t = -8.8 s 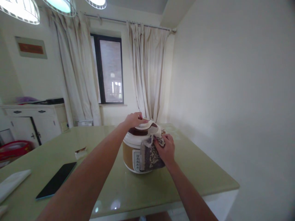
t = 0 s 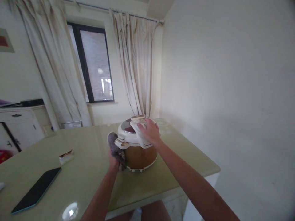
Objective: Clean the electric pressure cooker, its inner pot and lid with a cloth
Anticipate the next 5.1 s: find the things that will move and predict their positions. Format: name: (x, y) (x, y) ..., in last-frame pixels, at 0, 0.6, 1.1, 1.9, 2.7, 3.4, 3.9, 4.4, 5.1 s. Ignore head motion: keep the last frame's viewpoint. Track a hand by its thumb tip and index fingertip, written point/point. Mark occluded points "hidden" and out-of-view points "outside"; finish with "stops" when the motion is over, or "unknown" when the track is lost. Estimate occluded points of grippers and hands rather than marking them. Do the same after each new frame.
grey patterned cloth: (116, 150) (117, 148) (127, 149) (135, 164) (136, 159) (138, 152) (138, 139) (139, 137) (113, 134)
left hand: (116, 144)/(117, 139) (113, 133)/(117, 137) (140, 144)/(141, 133) (153, 170)/(158, 169) unknown
right hand: (138, 123)/(142, 120) (144, 121)/(142, 122) (143, 116)/(143, 116) stops

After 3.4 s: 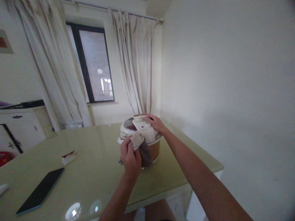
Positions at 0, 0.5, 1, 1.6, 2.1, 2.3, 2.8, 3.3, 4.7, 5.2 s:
grey patterned cloth: (142, 150) (141, 138) (142, 136) (115, 134) (140, 154) (149, 162) (142, 156) (141, 132) (148, 137) (141, 134)
left hand: (135, 145)/(136, 139) (145, 124)/(141, 124) (147, 123)/(146, 122) (121, 125)/(121, 124) unknown

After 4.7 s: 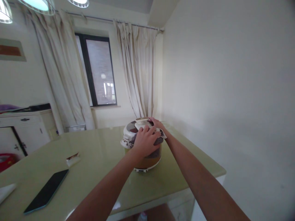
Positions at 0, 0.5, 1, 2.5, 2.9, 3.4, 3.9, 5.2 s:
white and gold electric pressure cooker: (143, 146) (142, 147) (141, 147) (139, 142) (139, 142) (140, 144) (139, 145) (140, 143)
grey patterned cloth: (150, 141) (143, 137) (129, 131) (138, 151) (146, 150) (137, 162) (121, 159) (143, 163)
left hand: (159, 143)/(159, 135) (147, 126)/(145, 121) (133, 120)/(131, 116) (160, 146)/(160, 142) (166, 152)/(168, 151) (137, 170)/(140, 169) (116, 143)/(121, 143) (153, 160)/(154, 155)

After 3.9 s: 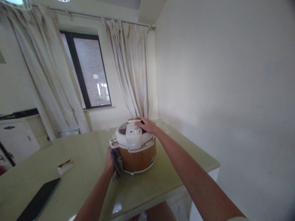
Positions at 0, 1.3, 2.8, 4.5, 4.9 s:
grey patterned cloth: (117, 161) (140, 163) (134, 164) (136, 130) (141, 146)
left hand: (111, 145)/(116, 145) (149, 159)/(150, 154) (134, 166)/(138, 164) (147, 131)/(152, 124) (152, 145)/(159, 140)
right hand: (134, 123)/(136, 117) (134, 123)/(136, 117) (135, 122)/(136, 117) (147, 109)/(138, 121) (145, 111)/(137, 117)

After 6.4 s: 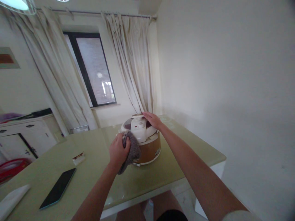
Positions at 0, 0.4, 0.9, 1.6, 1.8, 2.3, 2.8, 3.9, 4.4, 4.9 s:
grey patterned cloth: (131, 151) (127, 157) (138, 154) (142, 154) (146, 154) (150, 153) (132, 157) (147, 118) (154, 141) (160, 151)
left hand: (127, 137)/(125, 137) (120, 149)/(122, 150) (131, 153)/(125, 150) (141, 152)/(137, 149) (159, 155)/(163, 153) (154, 157)/(159, 158) (129, 153)/(131, 150) (145, 122)/(142, 116) (144, 122)/(144, 117) (144, 123)/(145, 122)
right hand: (143, 113)/(140, 114) (143, 113)/(141, 114) (143, 114)/(141, 114) (139, 113)/(140, 113) (140, 114)/(140, 113) (142, 113)/(139, 113) (155, 129)/(154, 121) (147, 114)/(147, 110) (155, 142)/(159, 133) (157, 143)/(158, 137)

